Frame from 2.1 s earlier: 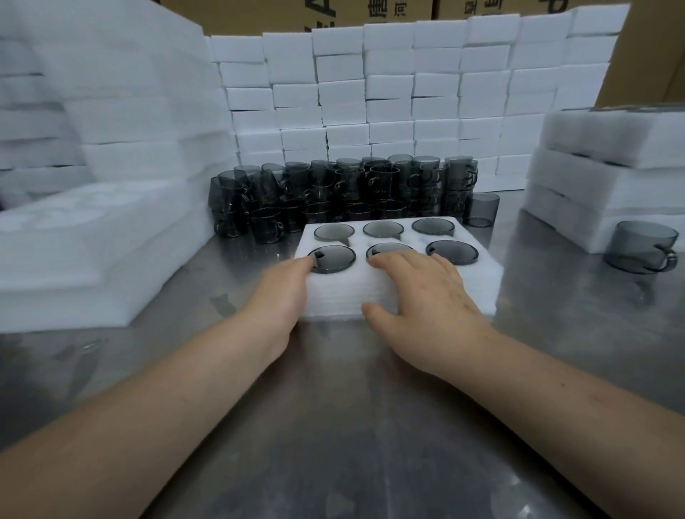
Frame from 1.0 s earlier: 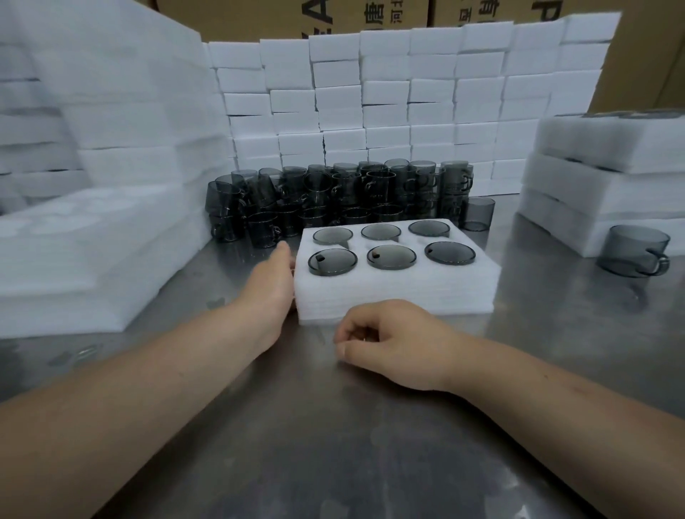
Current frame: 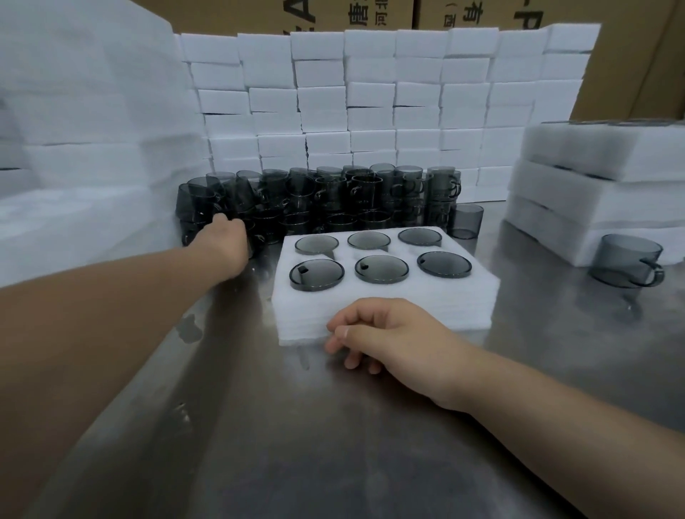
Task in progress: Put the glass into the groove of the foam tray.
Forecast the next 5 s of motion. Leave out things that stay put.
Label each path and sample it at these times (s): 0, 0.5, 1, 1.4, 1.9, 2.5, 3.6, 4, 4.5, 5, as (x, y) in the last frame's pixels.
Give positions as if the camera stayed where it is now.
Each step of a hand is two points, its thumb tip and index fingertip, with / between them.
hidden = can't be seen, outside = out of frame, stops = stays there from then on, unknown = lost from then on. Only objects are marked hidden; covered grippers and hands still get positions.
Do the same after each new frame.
smoky gray glass mug: (248, 242) (255, 159) (315, 274) (321, 282) (348, 252) (361, 262) (344, 256) (328, 247) (331, 245) (359, 250)
left hand: (237, 244)/(233, 235) (240, 153)/(237, 152) (321, 262)/(311, 250) (348, 278)/(291, 222) (370, 302)/(306, 201) (338, 274)/(330, 213) (347, 287)/(328, 219) (344, 279)/(307, 198) (327, 269)/(313, 209) (315, 265)/(325, 213)
right hand: (329, 332)/(325, 340) (326, 338)/(324, 344) (356, 287)/(338, 266) (360, 287)/(338, 254) (416, 248)/(329, 271) (416, 236)/(339, 289) (355, 273)/(343, 250) (368, 292)/(350, 238) (360, 292)/(357, 235) (358, 279)/(373, 219)

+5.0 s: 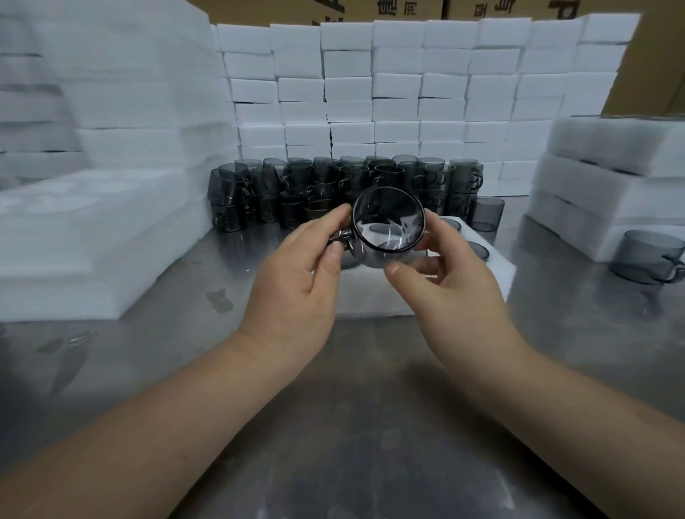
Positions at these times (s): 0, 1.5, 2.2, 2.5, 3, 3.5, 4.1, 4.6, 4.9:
smoky gray glass mug: (386, 226) (390, 237) (429, 203) (435, 198) (482, 163) (488, 165) (503, 157) (455, 171) (449, 178)
white six-groove foam tray: (93, 214) (86, 200) (381, 175) (375, 225) (376, 223) (392, 203) (386, 233) (391, 230) (399, 194)
left hand: (342, 242)/(354, 194) (91, 224)/(50, 231) (348, 222)/(353, 176) (347, 226)/(347, 179) (264, 211)/(256, 178) (307, 237)/(290, 195) (285, 210)/(280, 210) (326, 251)/(320, 222) (327, 248)/(315, 233)
right hand: (380, 258)/(396, 203) (367, 270)/(385, 212) (392, 246)/(437, 182) (406, 240)/(435, 184) (449, 194)/(497, 142) (464, 192)/(506, 146) (488, 176)/(500, 146) (422, 206)/(479, 154) (415, 217)/(475, 154)

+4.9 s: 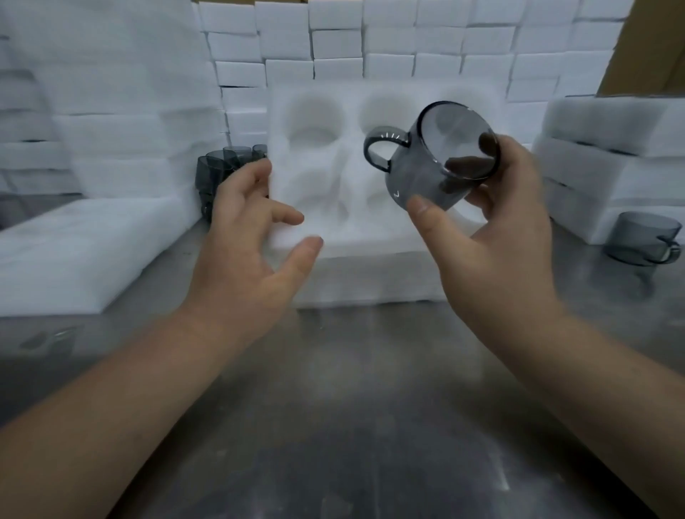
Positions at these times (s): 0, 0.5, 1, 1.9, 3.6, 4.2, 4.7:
smoky gray glass mug: (442, 157) (430, 176) (394, 199) (389, 211) (318, 186) (316, 195) (316, 197)
white six-groove foam tray: (387, 169) (391, 167) (397, 159) (397, 161) (392, 168) stops
left hand: (317, 234)/(304, 218) (287, 208)/(297, 183) (289, 214)/(273, 149) (291, 214)/(270, 147) (272, 206)/(278, 168) (273, 207)/(289, 178) (276, 195)/(274, 154)
right hand: (407, 199)/(469, 131) (397, 219)/(451, 158) (360, 248)/(427, 111) (384, 260)/(374, 140) (266, 205)/(323, 129) (268, 212)/(325, 153) (326, 190)/(339, 160)

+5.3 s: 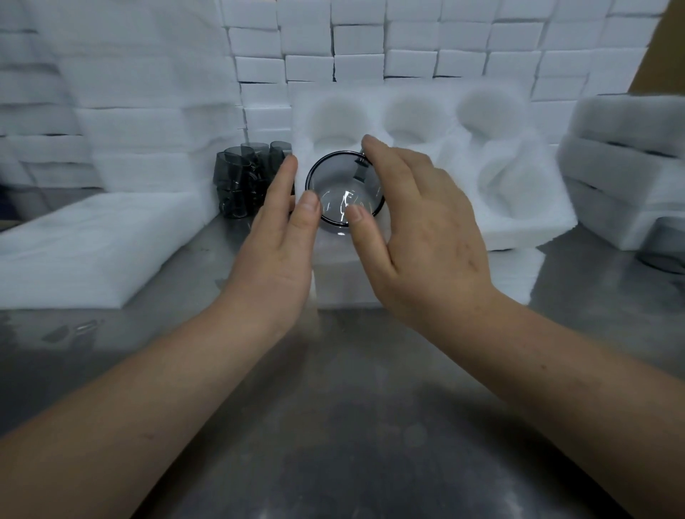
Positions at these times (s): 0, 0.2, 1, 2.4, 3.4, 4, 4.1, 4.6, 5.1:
white six-groove foam tray: (426, 167) (426, 167) (424, 167) (432, 197) (440, 195) stops
smoky gray glass mug: hidden hidden hidden hidden hidden hidden hidden (276, 183) (227, 114)
left hand: (311, 184)/(295, 143) (306, 188)/(295, 143) (315, 186)/(298, 147) (329, 222)/(345, 197) (280, 224)/(292, 226) unknown
right hand: (349, 197)/(367, 139) (340, 203)/(365, 151) (339, 211)/(365, 161) (362, 243)/(359, 189) (293, 347)/(296, 336) (279, 349)/(284, 329) (278, 347)/(283, 327) (280, 346)/(283, 329) (296, 291)/(304, 267)

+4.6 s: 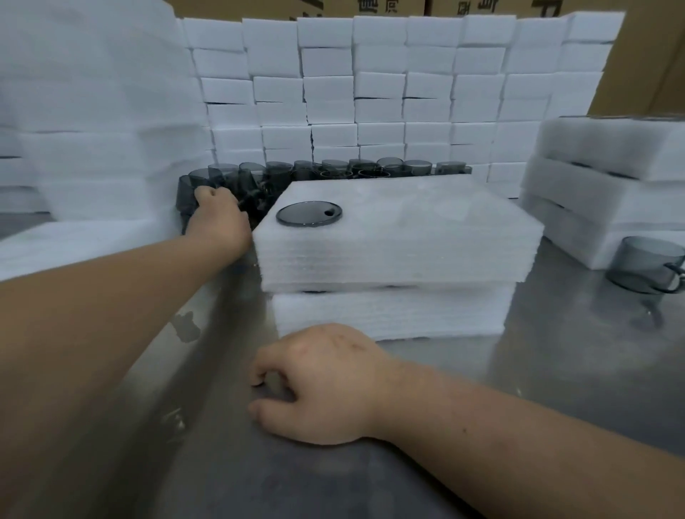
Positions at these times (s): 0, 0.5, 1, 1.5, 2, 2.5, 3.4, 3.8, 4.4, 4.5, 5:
smoky gray glass mug: (242, 208) (169, 144) (259, 215) (309, 260) (327, 258) (339, 259) (331, 252) (322, 263) (342, 255) (345, 256) (364, 263)
left hand: (238, 206)/(230, 199) (142, 143)/(142, 143) (220, 207)/(230, 197) (289, 255)/(274, 233) (291, 259)/(292, 227) (312, 276)/(308, 228) (358, 294)/(307, 198) (352, 282)/(331, 213) (294, 278)/(313, 239) (296, 275)/(322, 242) (304, 261)/(344, 255)
right hand: (233, 398)/(240, 376) (242, 344)/(257, 310) (343, 221)/(327, 160) (320, 291)/(338, 250) (341, 270)/(369, 230) (348, 278)/(377, 235) (371, 293)/(370, 228) (364, 300)/(350, 255) (381, 277)/(338, 245) (377, 278)/(325, 251) (362, 304)/(349, 253)

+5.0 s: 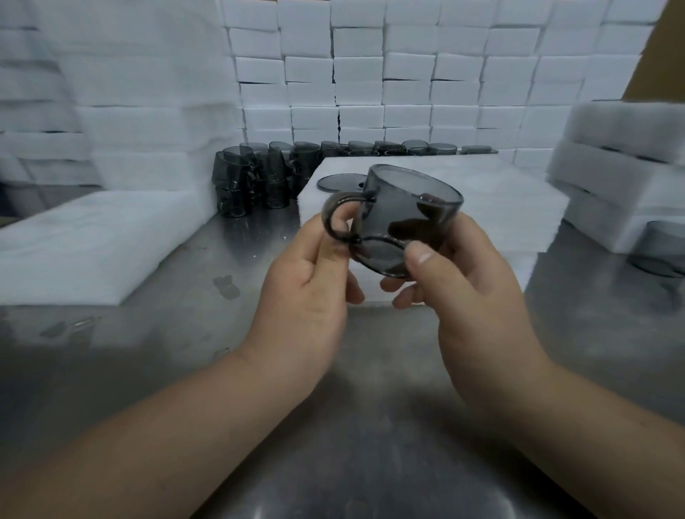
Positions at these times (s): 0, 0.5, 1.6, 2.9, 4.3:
white six-groove foam tray: (437, 199) (437, 199) (437, 199) (437, 199) (432, 183)
smoky gray glass mug: (405, 219) (396, 209) (402, 195) (330, 210) (392, 189)
left hand: (350, 218)/(386, 213) (326, 224)/(367, 238) (415, 260)/(377, 178) (323, 191)/(329, 176) (405, 226)/(363, 131)
right hand: (402, 254)/(392, 210) (355, 262)/(401, 186) (385, 272)/(430, 186) (395, 267)/(387, 224) (379, 239)/(431, 158)

